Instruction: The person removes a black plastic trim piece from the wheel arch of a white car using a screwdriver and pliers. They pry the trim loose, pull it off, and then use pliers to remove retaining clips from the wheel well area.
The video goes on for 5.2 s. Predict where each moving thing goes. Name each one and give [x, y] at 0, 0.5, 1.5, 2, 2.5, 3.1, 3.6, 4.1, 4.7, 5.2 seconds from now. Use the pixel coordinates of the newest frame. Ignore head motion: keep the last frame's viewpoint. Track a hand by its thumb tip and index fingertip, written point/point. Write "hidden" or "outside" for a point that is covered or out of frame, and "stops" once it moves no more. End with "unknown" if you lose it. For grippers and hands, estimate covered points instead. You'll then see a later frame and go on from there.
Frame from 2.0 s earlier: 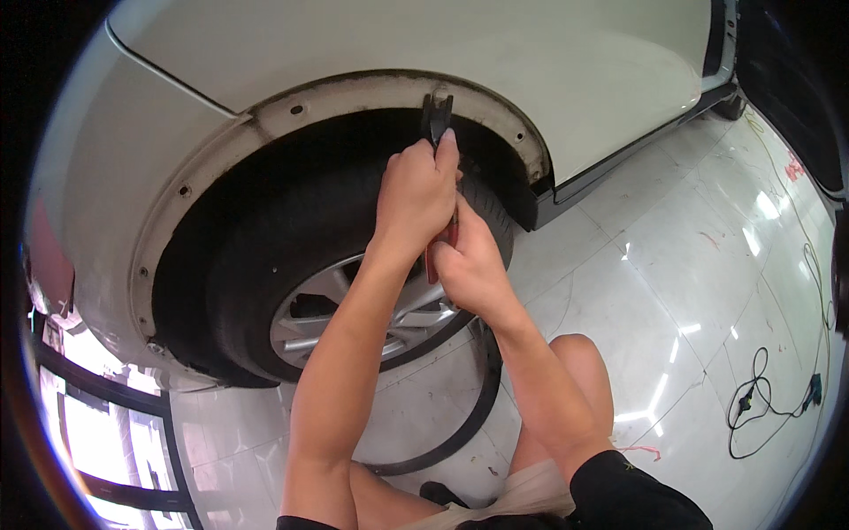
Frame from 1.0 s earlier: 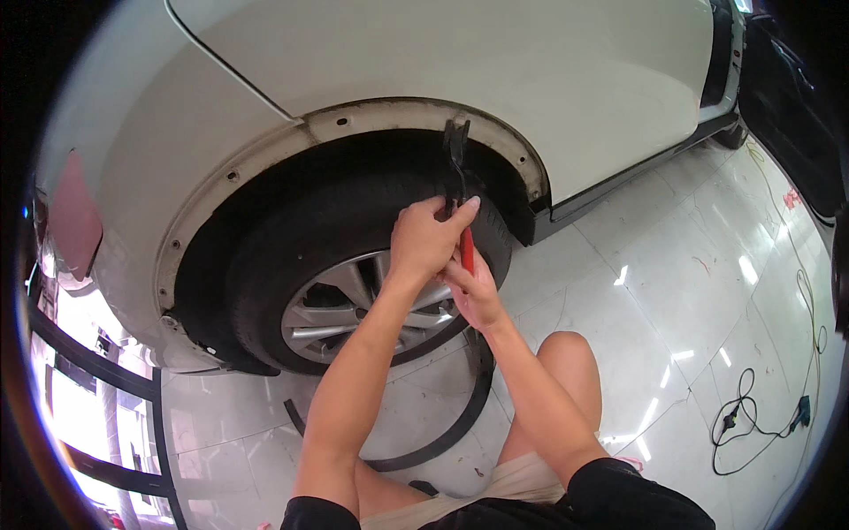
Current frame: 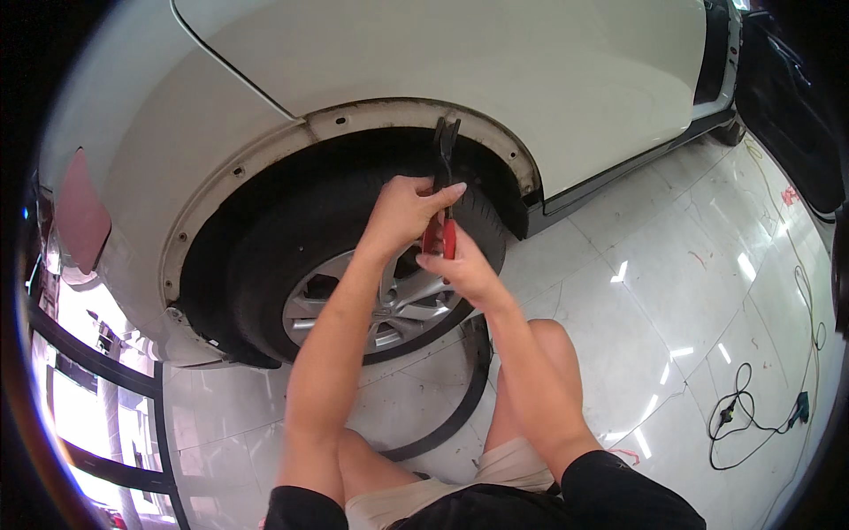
red-handled clip removal pliers: [443, 196] [463, 197] [455, 209] [457, 206] [453, 210] [445, 208] [463, 213] [465, 200] [487, 195] [476, 208]
left hand: [464, 190]/[438, 210] [480, 189]/[449, 213] [500, 122]/[526, 102] [503, 122]/[527, 99] [504, 121]/[528, 97] [495, 122]/[524, 99] [506, 125]/[527, 99] [496, 113]/[522, 93] [395, 132]/[398, 120] [457, 118]/[450, 109]
right hand: [421, 255]/[423, 225] [458, 241]/[452, 221] [447, 241]/[438, 226] [452, 218]/[442, 222] [486, 200]/[443, 221] [475, 204]/[432, 223] [482, 203]/[451, 237] [473, 205]/[457, 230] [469, 219]/[468, 231] [465, 243]/[466, 216]

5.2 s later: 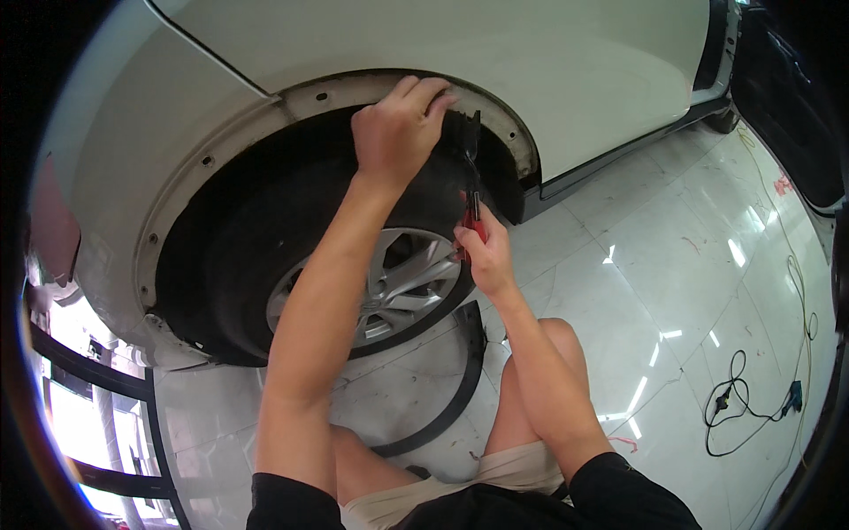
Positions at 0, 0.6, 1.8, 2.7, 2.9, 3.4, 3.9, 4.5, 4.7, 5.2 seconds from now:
red-handled clip removal pliers: [471, 192] [453, 185] [451, 183] [435, 181] [438, 177] [443, 177] [444, 186] [466, 199] [476, 207] [455, 195]
left hand: [452, 94]/[444, 84] [326, 14]/[329, 15] [345, 32]/[336, 39] [349, 44]/[339, 48] [371, 41]/[363, 39] [492, 116]/[503, 100] [490, 114]/[506, 92] [467, 55]/[486, 47] [401, 65]/[420, 48] [388, 62]/[412, 47]
right hand: [460, 230]/[460, 200] [448, 221]/[441, 220] [455, 220]/[441, 216] [430, 216]/[417, 198] [425, 208]/[417, 190] [435, 217]/[422, 193] [429, 215]/[425, 205] [448, 234]/[450, 228] [458, 243]/[455, 229] [449, 235]/[434, 209]

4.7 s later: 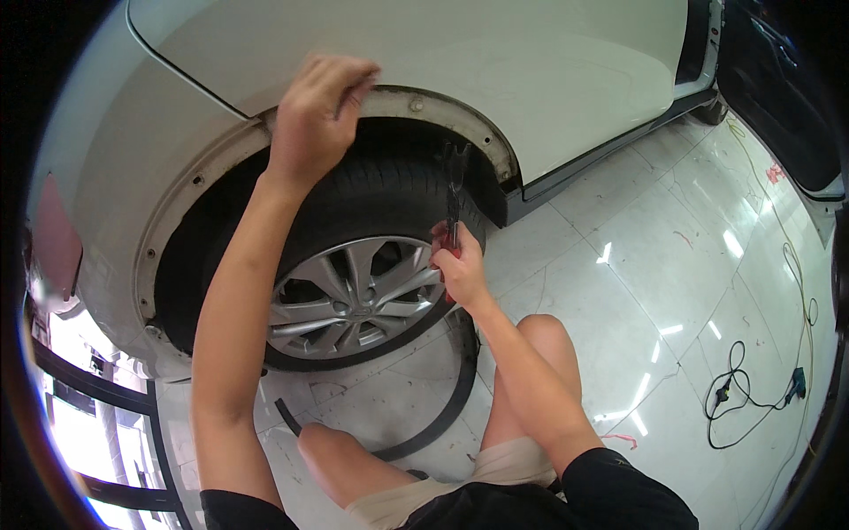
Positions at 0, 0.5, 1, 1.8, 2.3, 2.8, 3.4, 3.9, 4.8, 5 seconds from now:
red-handled clip removal pliers: [454, 212] [432, 202] [426, 190] [422, 186] [402, 196] [411, 192] [415, 187] [410, 190] [436, 182] [429, 184]
left hand: [366, 82]/[382, 65] [354, 81]/[375, 64] [358, 85]/[377, 68] [360, 89]/[379, 70] [361, 89]/[381, 70] [359, 91]/[380, 72] [432, 149]/[420, 175] [426, 140]/[415, 176] [456, 225]/[436, 218] [445, 231]/[428, 234]
right hand: [437, 248]/[434, 235] [426, 241]/[412, 217] [421, 232]/[407, 210] [417, 227]/[398, 205] [388, 239]/[375, 208] [401, 230]/[386, 206] [398, 213]/[389, 199] [457, 241]/[438, 233] [427, 239]/[415, 218] [426, 237]/[414, 221]

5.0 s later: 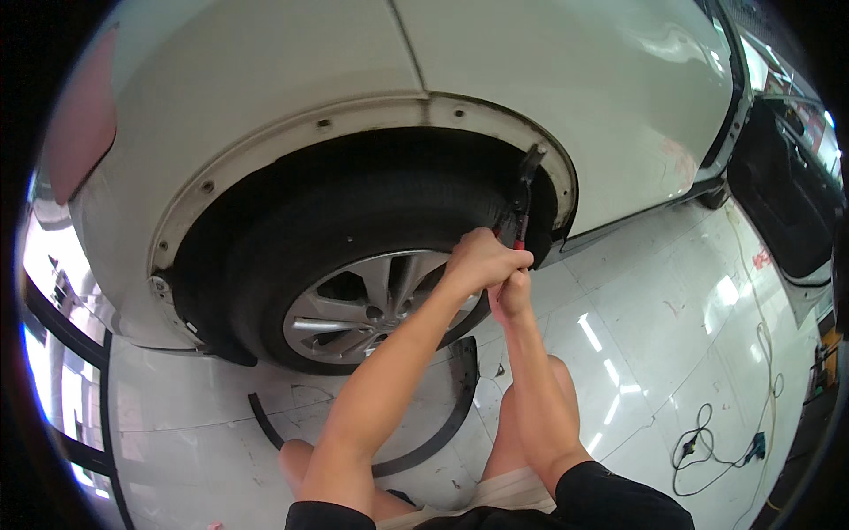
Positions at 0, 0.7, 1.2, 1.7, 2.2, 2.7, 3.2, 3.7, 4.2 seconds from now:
red-handled clip removal pliers: [517, 215] [483, 319] [483, 341] [472, 337] [465, 346] [482, 352] [491, 353] [489, 349] [536, 286]
left hand: [526, 261]/[501, 259] [511, 305]/[494, 271] [432, 194]/[413, 159] [390, 186]/[377, 158] [374, 190]/[366, 162] [398, 200]/[388, 162] [302, 129]/[343, 149] [208, 167]/[275, 171] [205, 170]/[267, 177]
right hand: [501, 262]/[491, 244] [471, 345]/[476, 325] [459, 367]/[468, 346] [451, 371]/[460, 347] [445, 376]/[447, 354] [462, 389]/[471, 351] [477, 383]/[483, 349] [472, 384]/[474, 358] [530, 325]/[521, 289]

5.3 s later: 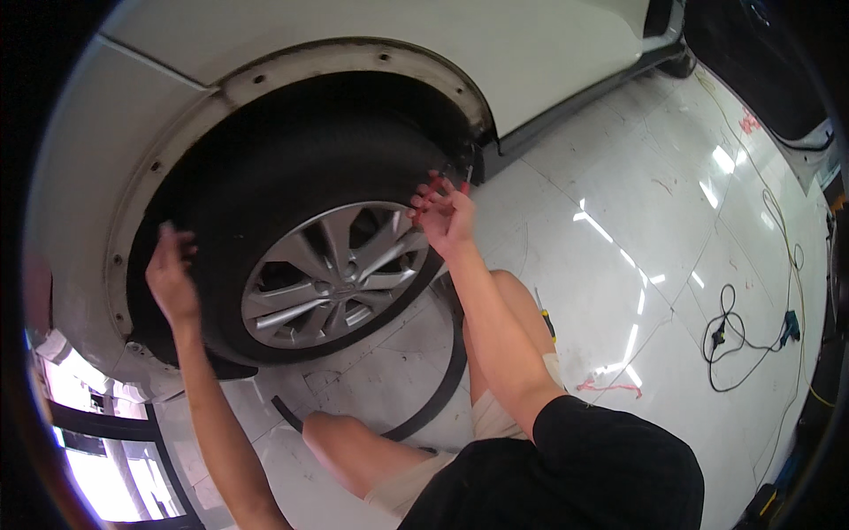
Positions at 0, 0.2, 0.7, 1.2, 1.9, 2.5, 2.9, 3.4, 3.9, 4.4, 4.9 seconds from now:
red-handled clip removal pliers: [452, 179] [452, 180] [464, 178] [456, 195] [469, 188] [467, 191] [479, 188] [470, 188] [464, 184] [462, 188] [458, 182]
left hand: [169, 230]/[185, 233] [208, 195]/[195, 187] [212, 193]/[200, 184] [203, 198]/[187, 189] stops
right hand: [444, 198]/[434, 174] [448, 195]/[436, 177] [463, 200]/[445, 181] [462, 234]/[431, 204] [473, 230]/[445, 199] [472, 236]/[440, 207] [487, 231]/[461, 215] [471, 224]/[451, 200] [468, 213]/[450, 191] stops

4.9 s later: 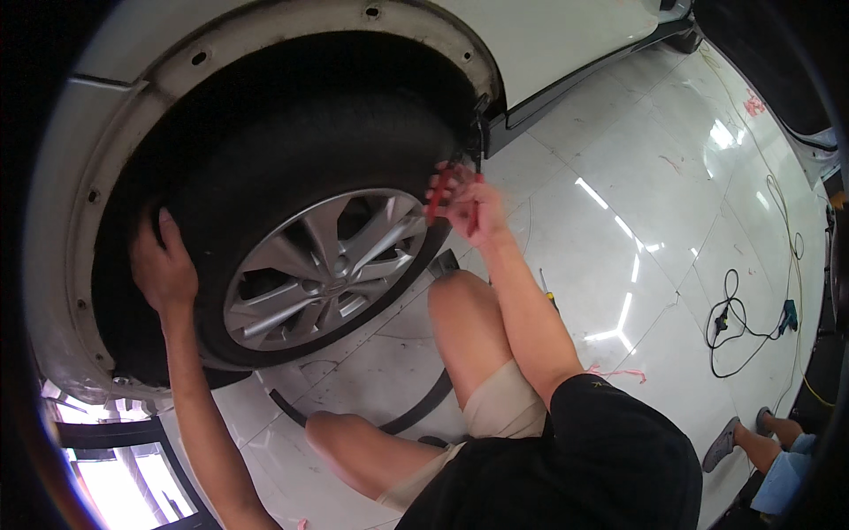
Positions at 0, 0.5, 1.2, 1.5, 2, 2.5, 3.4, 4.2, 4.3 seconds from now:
red-handled clip removal pliers: [462, 162] [464, 160] [475, 160] [473, 162] [469, 164] [457, 179] [476, 158] [468, 154] [467, 155]
left hand: [163, 213]/[148, 201] [161, 213]/[147, 197] [164, 211]/[147, 199] [163, 211]/[149, 197] [306, 242]/[303, 221] [480, 122]/[453, 143] [481, 118]/[464, 128] [473, 123]/[456, 132] [472, 122]/[455, 132]
right hand: [466, 198]/[447, 169] [465, 200]/[434, 164] [493, 197]/[445, 169] [479, 199]/[443, 174] [469, 202]/[441, 170] [484, 184]/[458, 174] [496, 192]/[483, 209] [483, 191]/[465, 203] [482, 192]/[465, 203]

